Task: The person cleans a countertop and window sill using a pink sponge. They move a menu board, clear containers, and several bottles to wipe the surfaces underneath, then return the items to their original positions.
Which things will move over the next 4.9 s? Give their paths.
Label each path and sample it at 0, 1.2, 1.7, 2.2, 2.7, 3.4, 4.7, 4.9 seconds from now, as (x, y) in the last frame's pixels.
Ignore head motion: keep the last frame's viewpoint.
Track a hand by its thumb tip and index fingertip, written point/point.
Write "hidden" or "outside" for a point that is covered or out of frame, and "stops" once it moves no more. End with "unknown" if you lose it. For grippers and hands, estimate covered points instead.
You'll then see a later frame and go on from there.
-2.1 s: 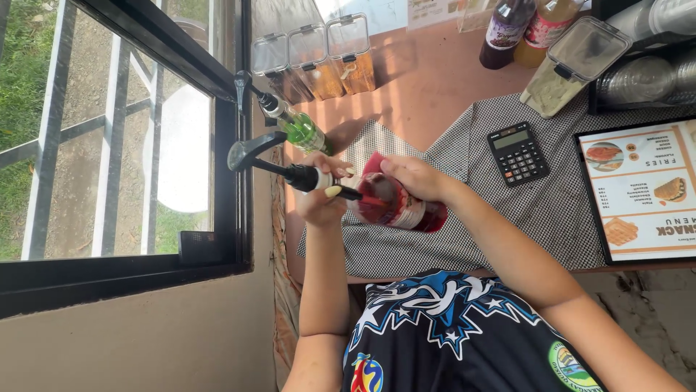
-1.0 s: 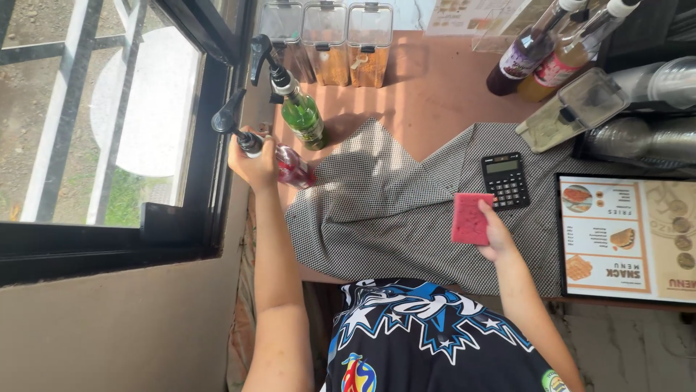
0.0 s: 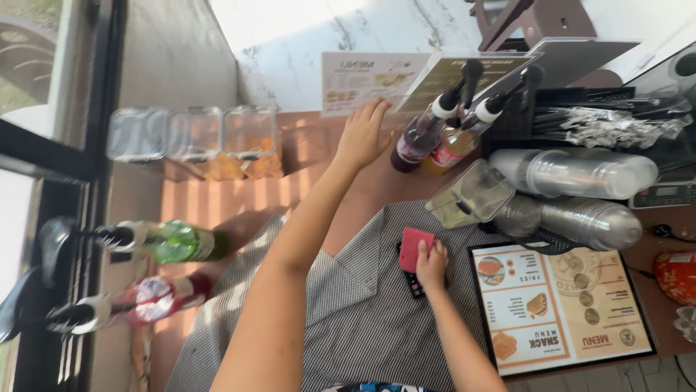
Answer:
pink sponge: (415, 249) (436, 269) (493, 296) (468, 299) (427, 293) (390, 255) (314, 98) (287, 116)
acrylic menu board: (413, 84) (347, 35) (316, 284) (265, 312) (219, 324) (193, 274) stops
left hand: (388, 132)/(387, 106) (327, 98)/(323, 83) (284, 302)/(291, 295) (224, 306)/(234, 306) (177, 315)/(190, 316) (253, 193)/(254, 186) (293, 194)/(279, 182) (293, 191)/(277, 178)
right hand: (420, 242)/(421, 240) (450, 266)/(440, 256) (516, 303)/(507, 283) (490, 305)/(481, 286) (446, 293)/(433, 277) (402, 253)/(393, 242) (321, 101)/(315, 102) (298, 123)/(294, 122)

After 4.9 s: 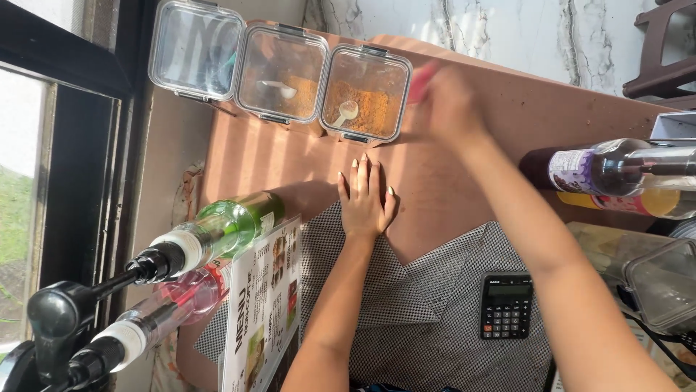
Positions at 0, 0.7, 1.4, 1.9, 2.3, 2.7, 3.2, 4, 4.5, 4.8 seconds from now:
pink sponge: (423, 83) (413, 149) (502, 37) (479, 188) (530, 52) (503, 120) (475, 122) (430, 119) (418, 112) (458, 81)
right hand: (434, 98)/(431, 97) (428, 158)/(420, 159) (512, 37)/(502, 36) (476, 188)/(486, 192) (536, 58)/(534, 56) (533, 99)/(535, 110) (499, 103)/(508, 108) (450, 94)/(450, 103) (442, 91)/(440, 100) (489, 70)/(474, 72)

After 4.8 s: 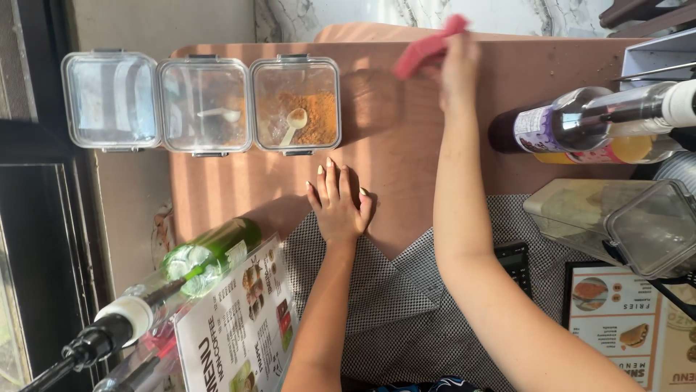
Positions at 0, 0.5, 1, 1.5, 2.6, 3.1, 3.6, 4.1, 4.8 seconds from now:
pink sponge: (427, 47) (505, 28) (459, 40) (459, 49) (526, 307) (526, 327) (498, 330) (508, 322) (553, 327)
clear container of pale green powder: (614, 223) (614, 223) (614, 223) (614, 223) (614, 223) (588, 219) (405, 100) (382, 75) (363, 90)
left hand: (363, 191)/(341, 167) (361, 192)/(340, 168) (360, 191)/(338, 166) (359, 186)/(337, 160) (501, 225)/(472, 160) (610, 277)/(555, 213) (455, 130)/(354, 128) (424, 104)/(370, 93) (530, 121)/(474, 105)
right hand: (458, 27)/(443, 32) (495, 38)/(507, 29) (452, 54)/(467, 38) (455, 60)/(452, 59) (550, 303)/(547, 292) (546, 331)/(536, 313) (513, 333)/(509, 317) (521, 323)/(518, 305) (569, 329)/(561, 313)

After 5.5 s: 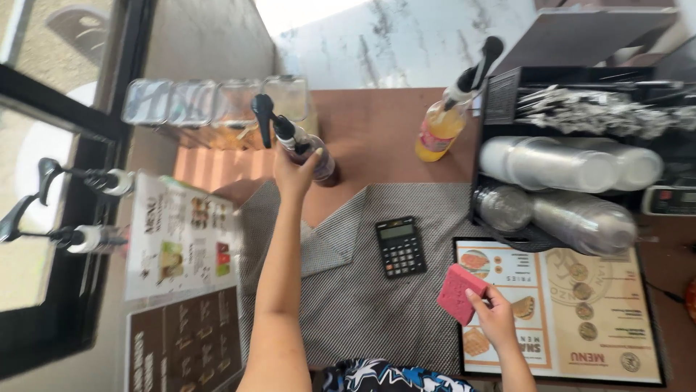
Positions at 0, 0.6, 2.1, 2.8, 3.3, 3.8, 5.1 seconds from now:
pink sponge: (460, 293) (453, 288) (438, 218) (408, 154) (450, 95) (453, 143) (454, 114)
purple syrup pump bottle: (310, 155) (277, 169) stops
yellow syrup pump bottle: (440, 128) (440, 128) (244, 227) (253, 229) stops
left hand: (318, 152)/(294, 133) (378, 153)/(314, 162) (253, 218)/(208, 228) (378, 164)/(366, 148) (378, 166)/(366, 153) (376, 165)/(363, 154) (394, 178)/(372, 157)
right hand: (471, 292)/(469, 286) (463, 286)/(462, 277) (431, 212)/(439, 202) (415, 158)/(411, 154) (454, 87)/(463, 88) (464, 128)/(468, 131) (466, 99)/(471, 108)

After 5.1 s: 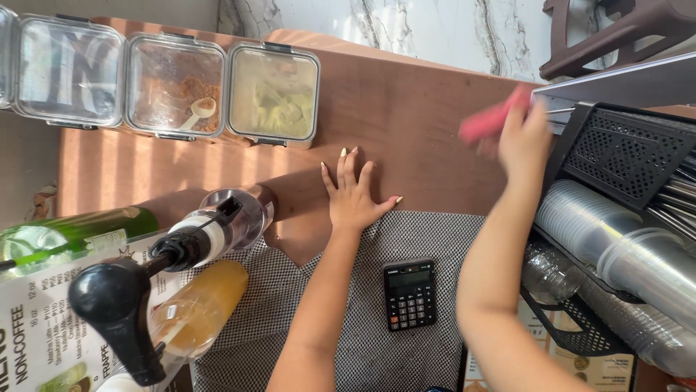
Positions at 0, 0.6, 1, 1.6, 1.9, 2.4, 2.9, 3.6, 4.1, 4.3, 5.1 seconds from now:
pink sponge: (492, 118) (483, 43) (470, 160) (445, 44) (399, 122) (413, 24) (335, 98) (389, 101) (356, 146) (450, 179) (467, 188)
left hand: (398, 200)/(369, 164) (398, 208)/(383, 176) (387, 193)/(384, 185) (390, 210)/(378, 213) (392, 207)/(383, 208) (388, 208)/(377, 211) (389, 207)/(380, 209) (381, 204)/(375, 198) (372, 154)/(361, 143) (431, 187)/(448, 169) (461, 179)/(464, 171)
right hand: (519, 103)/(516, 113) (514, 46)/(513, 31) (488, 146)/(488, 150) (455, 38)/(442, 43) (411, 138)/(412, 135) (398, 45)/(394, 38) (353, 105)/(345, 101) (390, 99)/(398, 86) (375, 193)/(390, 156) (366, 201)/(376, 165) (363, 205)/(378, 166)

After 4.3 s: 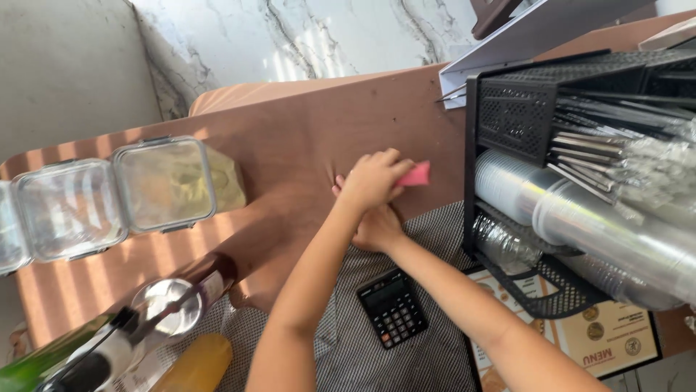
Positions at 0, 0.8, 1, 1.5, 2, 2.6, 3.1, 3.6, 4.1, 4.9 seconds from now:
pink sponge: (413, 174) (439, 173) (371, 27) (430, 153) (421, 205) (426, 152) (403, 157) (356, 213) (306, 350) (305, 353)
yellow syrup pump bottle: (196, 367) (196, 367) (196, 367) (196, 367) (196, 367) (196, 367) (196, 367) (196, 367) (196, 367) (167, 366)
left hand: (398, 188)/(408, 165) (430, 166)/(431, 156) (367, 34)/(362, 35) (415, 141)/(414, 142) (409, 211)/(417, 194) (411, 142)/(407, 143) (392, 148)/(385, 143) (363, 210)/(346, 217) (291, 348)/(250, 337) (209, 384)/outside
right hand: (340, 222)/(339, 184) (337, 228)/(340, 184) (341, 233)/(345, 190) (342, 223)/(346, 178) (347, 229)/(335, 201) (347, 233)/(336, 213) (347, 232)/(334, 210) (341, 231)/(333, 203) (304, 275)/(295, 243) (291, 366)/(289, 322)

